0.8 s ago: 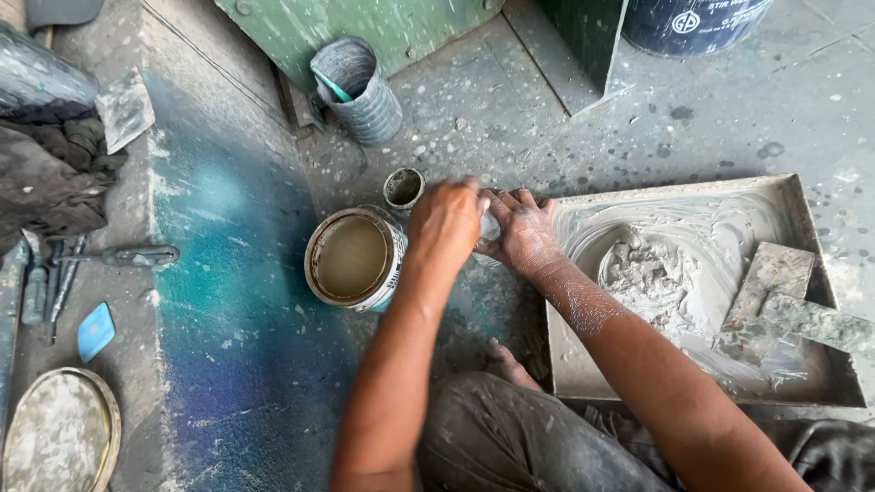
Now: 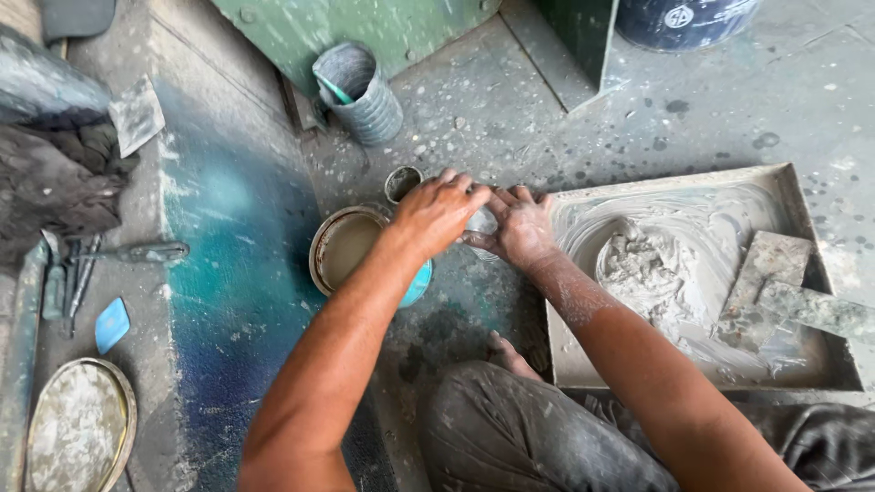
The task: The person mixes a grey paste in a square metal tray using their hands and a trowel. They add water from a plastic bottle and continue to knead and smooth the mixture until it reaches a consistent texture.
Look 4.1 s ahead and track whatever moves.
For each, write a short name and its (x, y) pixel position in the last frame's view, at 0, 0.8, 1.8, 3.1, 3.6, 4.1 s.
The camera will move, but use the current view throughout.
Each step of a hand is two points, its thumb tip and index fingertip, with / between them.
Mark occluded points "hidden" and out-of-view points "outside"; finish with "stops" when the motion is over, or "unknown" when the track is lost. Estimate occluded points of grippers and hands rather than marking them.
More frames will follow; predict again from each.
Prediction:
left hand: (463, 214)/(476, 192) (619, 273)/(613, 277) (598, 259)/(675, 272) (761, 330)/(726, 274) (702, 313)/(746, 297) (676, 263)/(678, 310)
right hand: (467, 245)/(482, 192) (636, 308)/(654, 253) (619, 346)/(622, 343) (701, 314)/(717, 294) (683, 236)/(669, 215) (693, 302)/(671, 277)

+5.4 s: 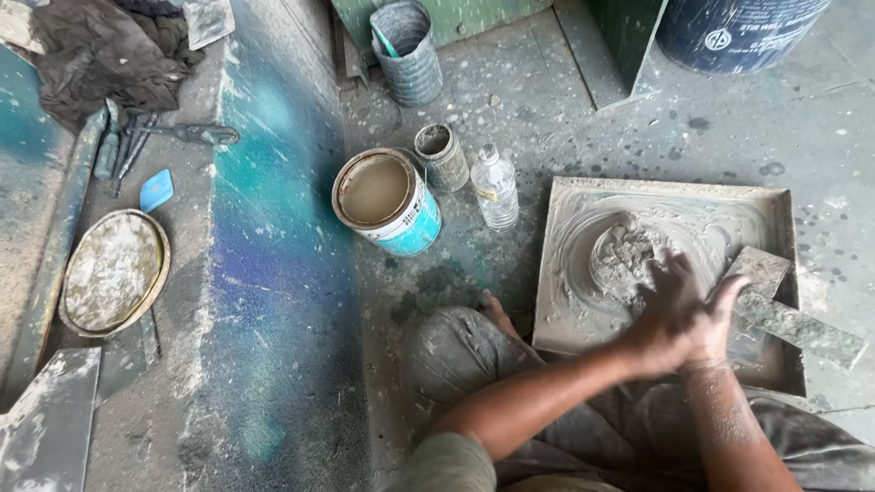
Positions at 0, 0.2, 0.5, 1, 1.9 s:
round paint-stained can lid: (115, 272) (115, 272) (115, 272) (106, 271) (369, 188)
left hand: (724, 336)/(731, 274) (704, 342)/(701, 272) (521, 222)/(490, 181) (182, 244)/(166, 250) (394, 213)/(389, 204)
right hand: (747, 282)/(667, 250) (770, 289)/(705, 252) (688, 288)/(621, 253) (697, 264)/(652, 260) (682, 269)/(662, 259)

